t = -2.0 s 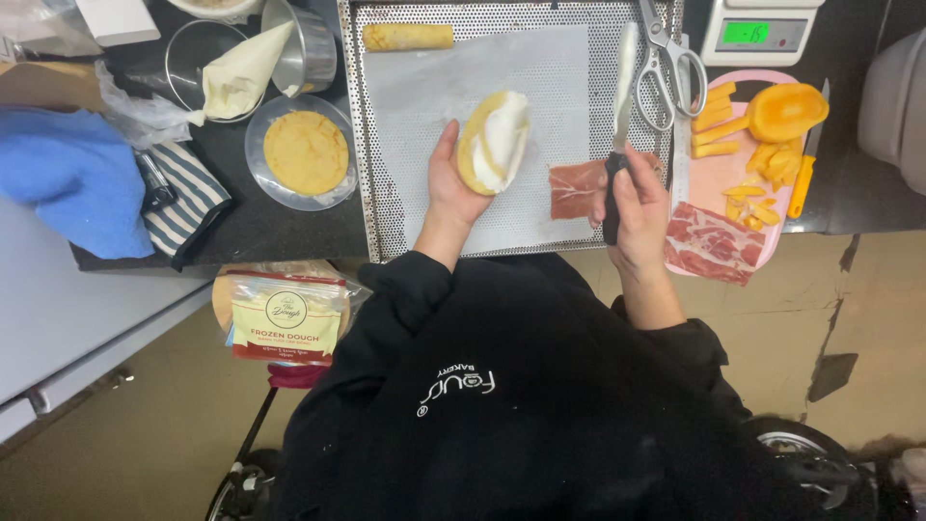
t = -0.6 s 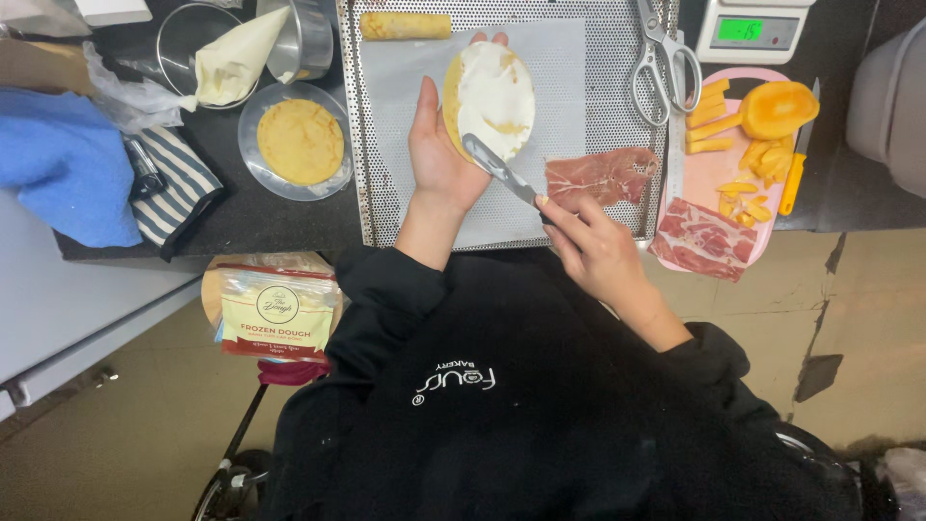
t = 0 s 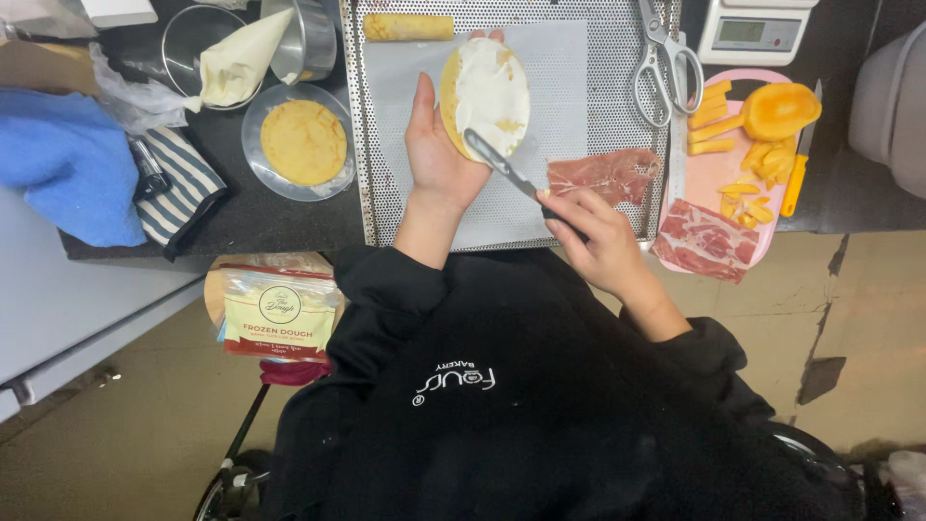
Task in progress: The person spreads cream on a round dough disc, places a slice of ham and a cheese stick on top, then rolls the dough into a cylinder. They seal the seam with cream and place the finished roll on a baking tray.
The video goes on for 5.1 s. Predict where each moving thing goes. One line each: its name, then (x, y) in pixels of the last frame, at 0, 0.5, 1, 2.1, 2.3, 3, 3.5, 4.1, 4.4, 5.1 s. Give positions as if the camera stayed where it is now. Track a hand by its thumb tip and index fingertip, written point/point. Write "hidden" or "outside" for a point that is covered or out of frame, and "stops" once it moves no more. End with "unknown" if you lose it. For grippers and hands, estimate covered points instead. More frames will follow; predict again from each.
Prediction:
round dough disc with cream: (485, 98) (501, 108) (487, 104) (473, 89) (495, 97) (476, 99) (470, 110) (440, 91) (462, 95) (502, 103)
black-handled icing spatula: (527, 187) (532, 172) (555, 170) (554, 170) (549, 152) (536, 186) (520, 203) (491, 185) (490, 180) (532, 159)
left hand: (423, 71)/(479, 32) (440, 81)/(498, 43) (429, 79)/(484, 44) (403, 73)/(463, 30) (427, 77)/(482, 32) (415, 80)/(469, 39) (405, 89)/(463, 50) (385, 89)/(406, 32) (395, 86)/(441, 40) (433, 69)/(508, 43)
right hand: (551, 226)/(544, 195) (545, 212)/(544, 178) (565, 214)/(561, 182) (569, 218)/(563, 184) (558, 194)/(555, 158) (558, 226)/(551, 190) (552, 237)/(540, 206) (512, 235)/(505, 201) (517, 229)/(507, 193) (557, 202)/(549, 170)

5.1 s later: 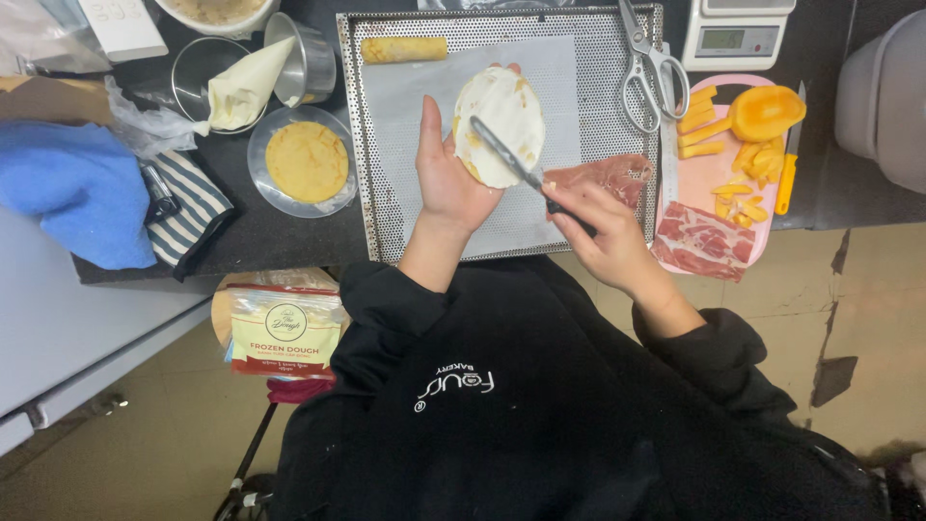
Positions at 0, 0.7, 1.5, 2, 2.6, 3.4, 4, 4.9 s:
round dough disc with cream: (498, 126) (492, 112) (520, 123) (533, 138) (548, 155) (520, 143) (509, 145) (518, 176)
black-handled icing spatula: (531, 179) (529, 193) (551, 195) (596, 199) (587, 171) (624, 155) (574, 206) (607, 178)
left hand: (426, 97)/(499, 67) (419, 91)/(490, 59) (447, 93)/(521, 62) (465, 92)/(550, 79) (475, 110)/(566, 94) (435, 109)/(530, 84) (418, 112)/(513, 88) (433, 128)/(535, 126)
right hand: (559, 220)/(549, 189) (558, 230)/(545, 200) (578, 230)/(568, 200) (634, 220)/(621, 201) (609, 197)/(602, 176) (632, 202)/(634, 175) (595, 231)/(588, 212) (622, 206)/(619, 189)

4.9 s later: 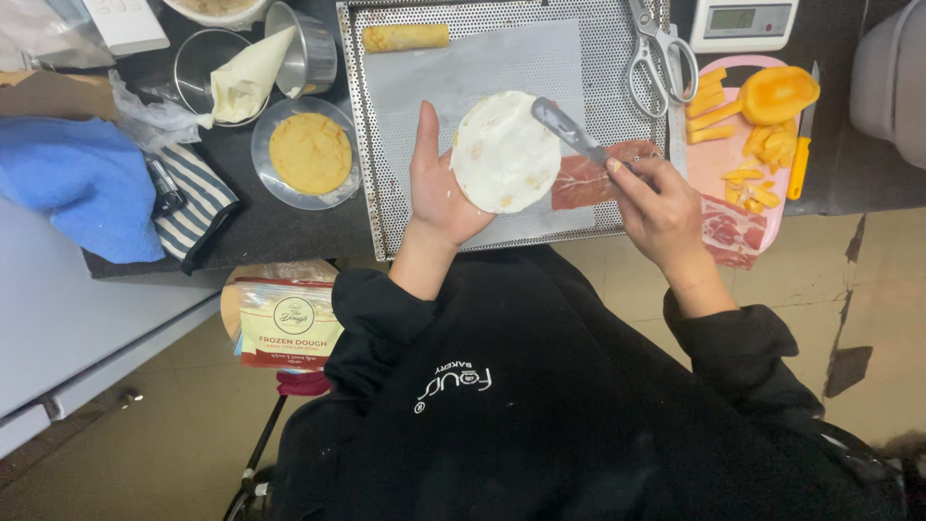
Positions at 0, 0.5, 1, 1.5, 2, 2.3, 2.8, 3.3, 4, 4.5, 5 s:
round dough disc with cream: (506, 152) (512, 140) (524, 151) (499, 137) (490, 114) (482, 112) (479, 142) (473, 128) stops
black-handled icing spatula: (598, 153) (614, 122) (591, 147) (638, 134) (593, 150) (597, 152) (593, 88) (556, 62) (577, 49) (647, 40) (720, 131)
left hand: (420, 104)/(522, 100) (444, 88)/(532, 89) (467, 84)/(560, 100) (433, 76)/(528, 84) (415, 65)/(510, 60) (427, 68)/(492, 67) (489, 95)/(481, 107) (461, 100)/(449, 79) (432, 33)/(441, 2) (475, 53)/(481, 7) (496, 110)/(496, 76)
right hand: (613, 182)/(609, 163) (630, 170)/(620, 140) (616, 168)/(609, 145) (656, 160)/(651, 135) (615, 173)/(607, 149) (616, 188)/(602, 167) (608, 116)/(610, 91) (571, 78)/(568, 53) (592, 73)/(594, 46) (650, 74)/(662, 50) (711, 156)/(728, 142)

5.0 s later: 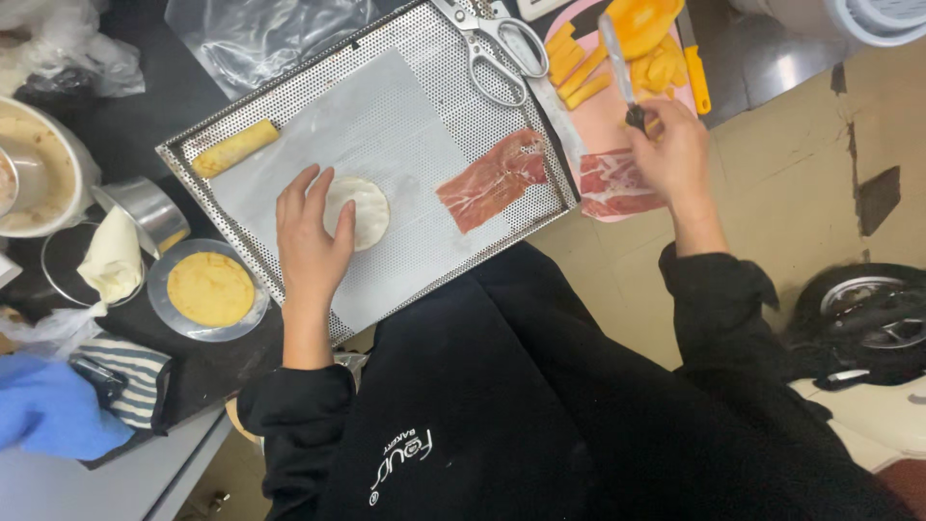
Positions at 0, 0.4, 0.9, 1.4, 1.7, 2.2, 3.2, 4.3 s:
black-handled icing spatula: (628, 95) (639, 151) (318, 176) outside (41, 283) (234, 119) (313, 138) (402, 145)
silver kitchen scissors: (479, 32) (479, 32) (479, 32) (479, 32) (479, 32) (479, 32) (479, 32) (509, 73)
left hand: (349, 204)/(329, 170) (446, 211)/(441, 183) (430, 233)/(420, 206) (303, 338)/(286, 319) (289, 348)/(272, 331) (317, 326)/(304, 307) (318, 323)/(305, 304) (444, 185)/(437, 181)
right hand: (631, 128)/(643, 105) (626, 183)/(639, 167) (425, 143)/(409, 118) (180, 217)/(149, 205) (280, 148)/(248, 135) (401, 58)/(377, 39) (435, 103)/(423, 78) (507, 82)/(506, 57)

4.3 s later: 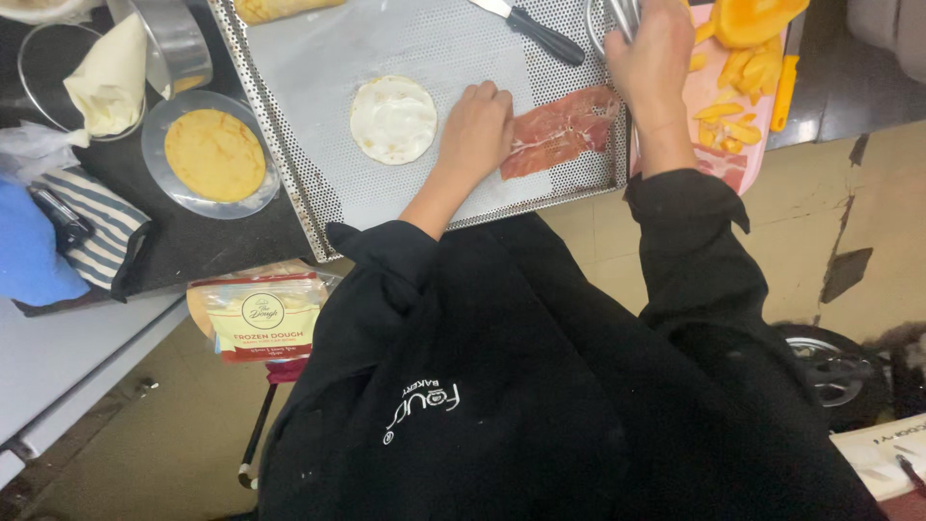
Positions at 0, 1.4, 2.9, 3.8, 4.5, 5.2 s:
silver kitchen scissors: (622, 14) (558, 237) (553, 216) (553, 192) (550, 178) (553, 177)
left hand: (510, 118)/(505, 111) (510, 180)/(506, 177) (521, 170)/(524, 162) (529, 173)/(529, 166) (528, 173)/(526, 161) (471, 101)/(475, 106)
right hand: (619, 23)/outside (559, 252)/(553, 269) (555, 226)/(544, 250) (559, 201)/(544, 229) (557, 188)/(547, 218) (566, 190)/(548, 217)

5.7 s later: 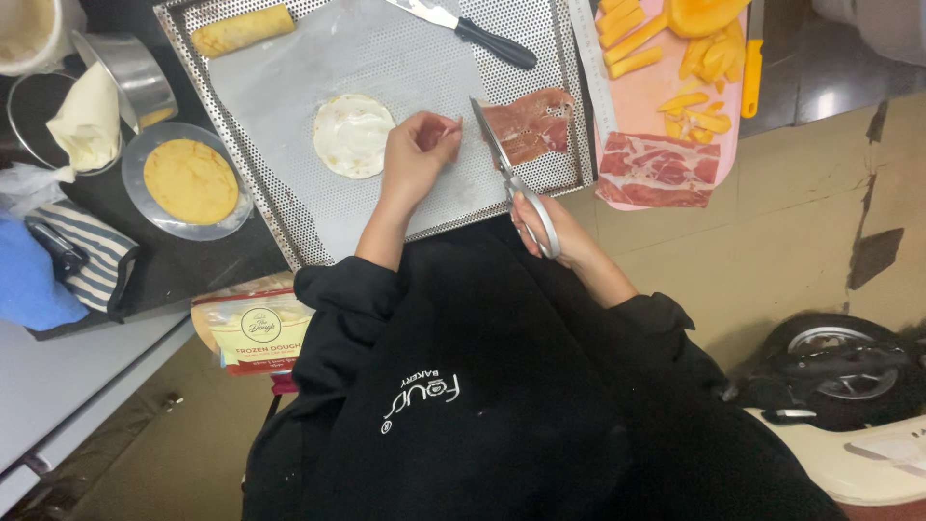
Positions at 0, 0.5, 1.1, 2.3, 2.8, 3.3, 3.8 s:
silver kitchen scissors: (512, 181) (582, 220) (632, 215) (655, 193) (655, 193) (653, 197) (666, 190)
small piece of ham: (438, 133) (540, 120) (621, 129) (644, 112) (627, 99) outside hidden
left hand: (459, 137)/(458, 126) (547, 118)/(548, 103) (645, 137)/(637, 122) (666, 127)/(658, 109) (638, 102)/(639, 87) outside outside
right hand: (518, 195)/(516, 224) (572, 239)/(574, 235) (623, 236)/(610, 237) (649, 213)/(629, 221) (660, 210)/(631, 221) (652, 214)/(637, 226) (662, 204)/(646, 220)

